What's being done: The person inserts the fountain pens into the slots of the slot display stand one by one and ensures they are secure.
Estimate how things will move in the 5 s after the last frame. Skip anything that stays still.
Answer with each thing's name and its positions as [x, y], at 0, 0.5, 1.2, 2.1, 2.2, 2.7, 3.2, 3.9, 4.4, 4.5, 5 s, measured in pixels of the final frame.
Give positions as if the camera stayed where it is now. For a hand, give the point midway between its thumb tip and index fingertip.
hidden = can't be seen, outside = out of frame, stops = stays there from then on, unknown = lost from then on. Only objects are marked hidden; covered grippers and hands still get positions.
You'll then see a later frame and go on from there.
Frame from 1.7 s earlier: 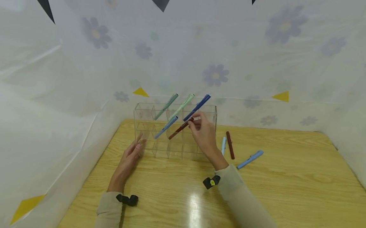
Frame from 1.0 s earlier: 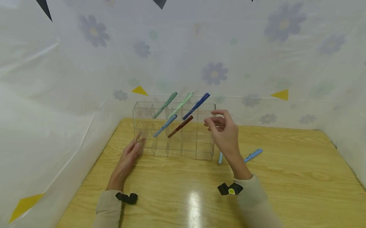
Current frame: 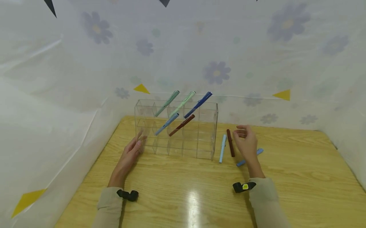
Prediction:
dark red fountain pen: [230, 143] [230, 143] [232, 143] [241, 132] [242, 132] [239, 130] [229, 126] [208, 116] [197, 121] [196, 122] [195, 125]
right hand: [237, 130] [234, 135] [233, 139] [240, 127] [241, 125] [241, 119] [236, 113] [219, 107] [206, 111] [205, 112] [204, 116]

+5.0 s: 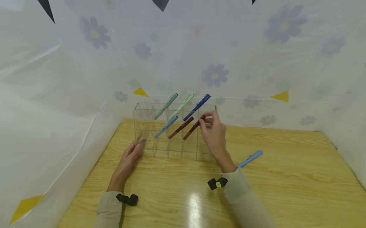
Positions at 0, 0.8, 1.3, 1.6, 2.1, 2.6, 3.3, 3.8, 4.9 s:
medium blue fountain pen: [250, 159] [250, 159] [250, 159] [250, 159] [250, 159] [252, 160] [249, 154] [239, 145] [192, 130]
right hand: [203, 117] [210, 121] [238, 126] [253, 134] [260, 146] [251, 152] [251, 142] [246, 132] [202, 120]

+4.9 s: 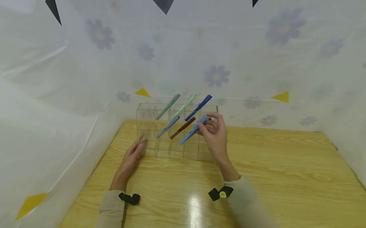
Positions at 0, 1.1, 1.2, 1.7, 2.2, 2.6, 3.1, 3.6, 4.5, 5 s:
medium blue fountain pen: [194, 130] [168, 140] [167, 140] [167, 144] stops
right hand: [204, 120] [177, 132] [176, 133] [174, 137] [177, 139] [182, 138] [203, 130] [227, 125] [227, 141] [227, 142]

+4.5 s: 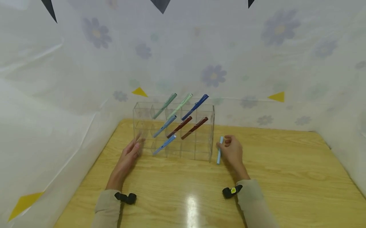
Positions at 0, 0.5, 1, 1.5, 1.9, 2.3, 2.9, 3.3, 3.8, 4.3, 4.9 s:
pale blue fountain pen: [220, 150] [223, 151] [229, 146] [233, 139] [232, 136] [228, 132] [216, 131] [206, 131] [194, 132] [182, 139] [178, 145]
right hand: [224, 140] [223, 142] [229, 135] [231, 128] [235, 122] [235, 118] [227, 120] [219, 121] [205, 124] [192, 134] [188, 138]

